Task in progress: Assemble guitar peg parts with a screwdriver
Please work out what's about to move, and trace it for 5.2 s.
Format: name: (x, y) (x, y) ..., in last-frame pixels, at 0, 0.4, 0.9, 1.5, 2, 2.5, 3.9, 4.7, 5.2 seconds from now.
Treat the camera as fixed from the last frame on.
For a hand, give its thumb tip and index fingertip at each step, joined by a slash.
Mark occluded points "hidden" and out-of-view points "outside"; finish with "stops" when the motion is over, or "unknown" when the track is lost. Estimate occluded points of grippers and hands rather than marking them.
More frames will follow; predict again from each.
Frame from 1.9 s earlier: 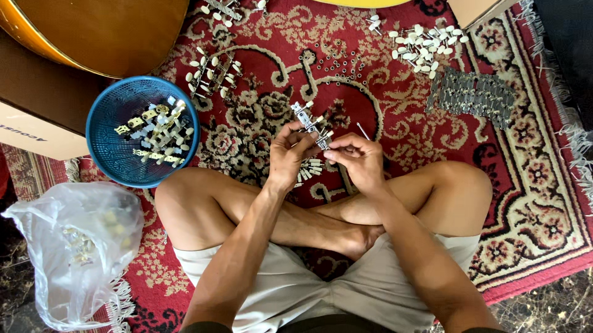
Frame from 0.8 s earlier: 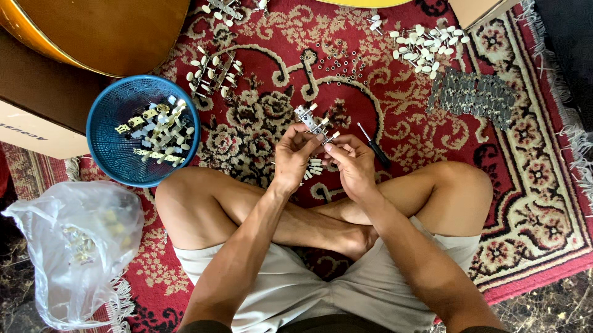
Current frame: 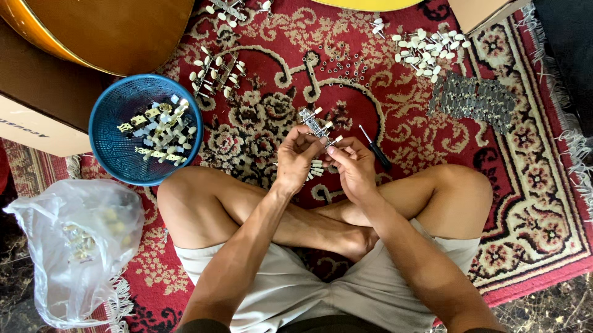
right hand: (328, 149)/(331, 145) (328, 150)/(331, 146) (329, 152)/(330, 144) (332, 149)/(334, 145) (330, 149)/(332, 144) (330, 149)/(332, 145) (350, 149)/(351, 145) (330, 152)/(330, 146) (329, 151)/(332, 146)

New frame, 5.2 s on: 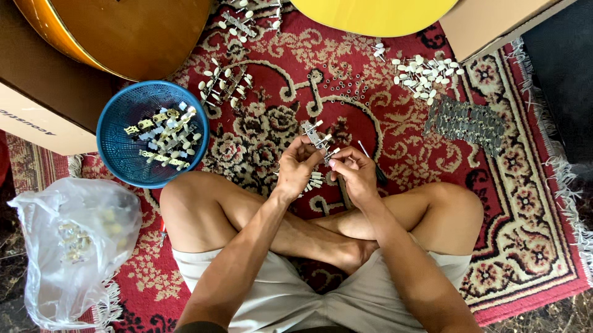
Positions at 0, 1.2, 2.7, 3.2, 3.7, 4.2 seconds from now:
black-handled screwdriver: (365, 151) (365, 151) (350, 167) stops
left hand: (324, 151)/(316, 145) (321, 149)/(312, 144) (313, 149)/(304, 142) (314, 150)/(308, 144) stops
right hand: (329, 164)/(332, 159) (351, 149)/(355, 150) (349, 169)/(345, 158) (346, 169)/(342, 160) (346, 171)/(339, 164) (345, 171)/(338, 164)

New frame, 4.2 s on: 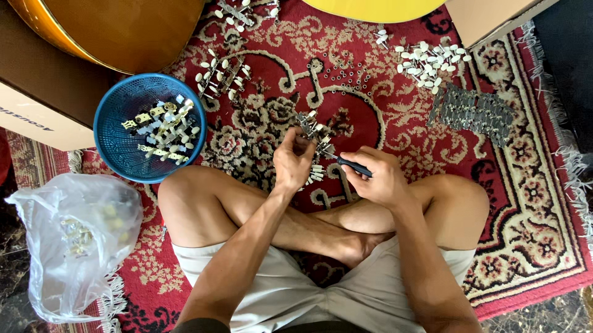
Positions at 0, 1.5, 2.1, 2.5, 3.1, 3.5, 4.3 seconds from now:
right hand: (346, 164)/(339, 156) (342, 168)/(346, 162) (341, 170)/(345, 160) (342, 171)/(346, 162) (342, 172)/(347, 159) (342, 172)/(348, 160) (343, 169)/(350, 166)

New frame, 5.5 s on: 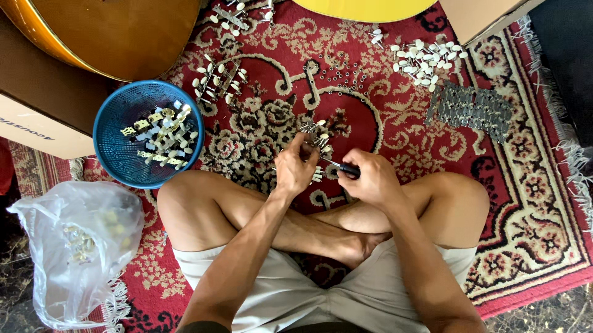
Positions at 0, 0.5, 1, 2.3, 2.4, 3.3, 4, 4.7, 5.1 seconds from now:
black-handled screwdriver: (342, 166) (342, 167) (342, 167) (328, 158) (328, 158) (333, 163) (326, 158) (333, 164) (329, 157)
left hand: (319, 153)/(315, 144) (320, 153)/(317, 144) (319, 152)/(316, 143) (313, 142)/(310, 140) (311, 144)/(309, 141) (310, 144)/(306, 144) (311, 146)/(306, 143) (308, 142)/(305, 141) (309, 141)/(307, 141)
right hand: (340, 173)/(345, 164) (342, 175)/(346, 163) (343, 173)/(349, 171) (334, 172)/(327, 160) (335, 171)/(326, 161) (326, 160)/(325, 154) (331, 174)/(324, 161) (329, 170)/(337, 156) (329, 167)/(324, 157)

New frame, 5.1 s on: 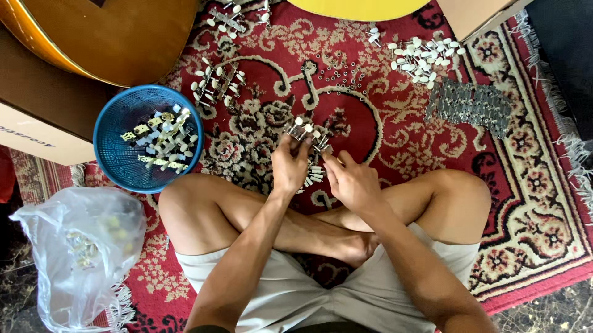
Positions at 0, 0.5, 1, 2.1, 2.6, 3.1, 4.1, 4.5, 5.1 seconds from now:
three-peg guitar tuner assembly: (309, 135) (308, 138) (310, 136) (313, 139) (311, 139) (312, 140) (308, 136) (305, 134) (324, 136)
black-handled screwdriver: (328, 157) (325, 163) (331, 165) (324, 163) (320, 163) (328, 167) (331, 172) (345, 156) (359, 145)
left hand: (307, 142)/(306, 142) (303, 145)/(303, 138) (305, 143)/(305, 136) (312, 146)/(308, 145) (312, 149)/(306, 146) (309, 147)/(307, 144) (307, 144)/(307, 142) (306, 135)/(305, 131) (328, 151)/(320, 130)
right hand: (328, 167)/(323, 157) (324, 168)/(319, 159) (322, 163)/(319, 156) (323, 167)/(318, 159) (327, 173)/(321, 171) (324, 165)/(315, 154) (327, 161)/(318, 150) (345, 156)/(335, 140) (355, 149)/(351, 139)

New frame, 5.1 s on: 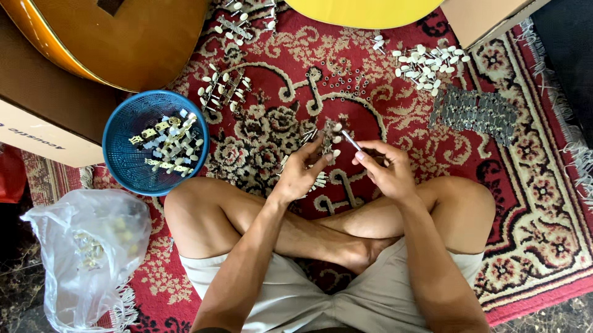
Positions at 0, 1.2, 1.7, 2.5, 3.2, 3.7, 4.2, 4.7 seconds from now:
three-peg guitar tuner assembly: (328, 142) (317, 159) (319, 159) (323, 154) (322, 161) (320, 166) (321, 166) (325, 167)
black-handled screwdriver: (362, 151) (352, 164) (352, 163) (337, 164) (346, 159) (344, 158) (342, 159) (347, 157)
left hand: (332, 156)/(324, 135) (318, 142)/(326, 142) (318, 142)/(317, 140) (294, 133)/(310, 133) (318, 148)/(318, 136) (319, 153)/(321, 143) (318, 152)/(323, 145) (318, 154)/(321, 155)
right hand: (359, 155)/(355, 144) (343, 167)/(336, 154) (344, 166)/(338, 153) (321, 170)/(327, 173) (327, 171)/(331, 165) (326, 165)/(329, 165) (325, 165)/(328, 166) (335, 159)/(335, 151)

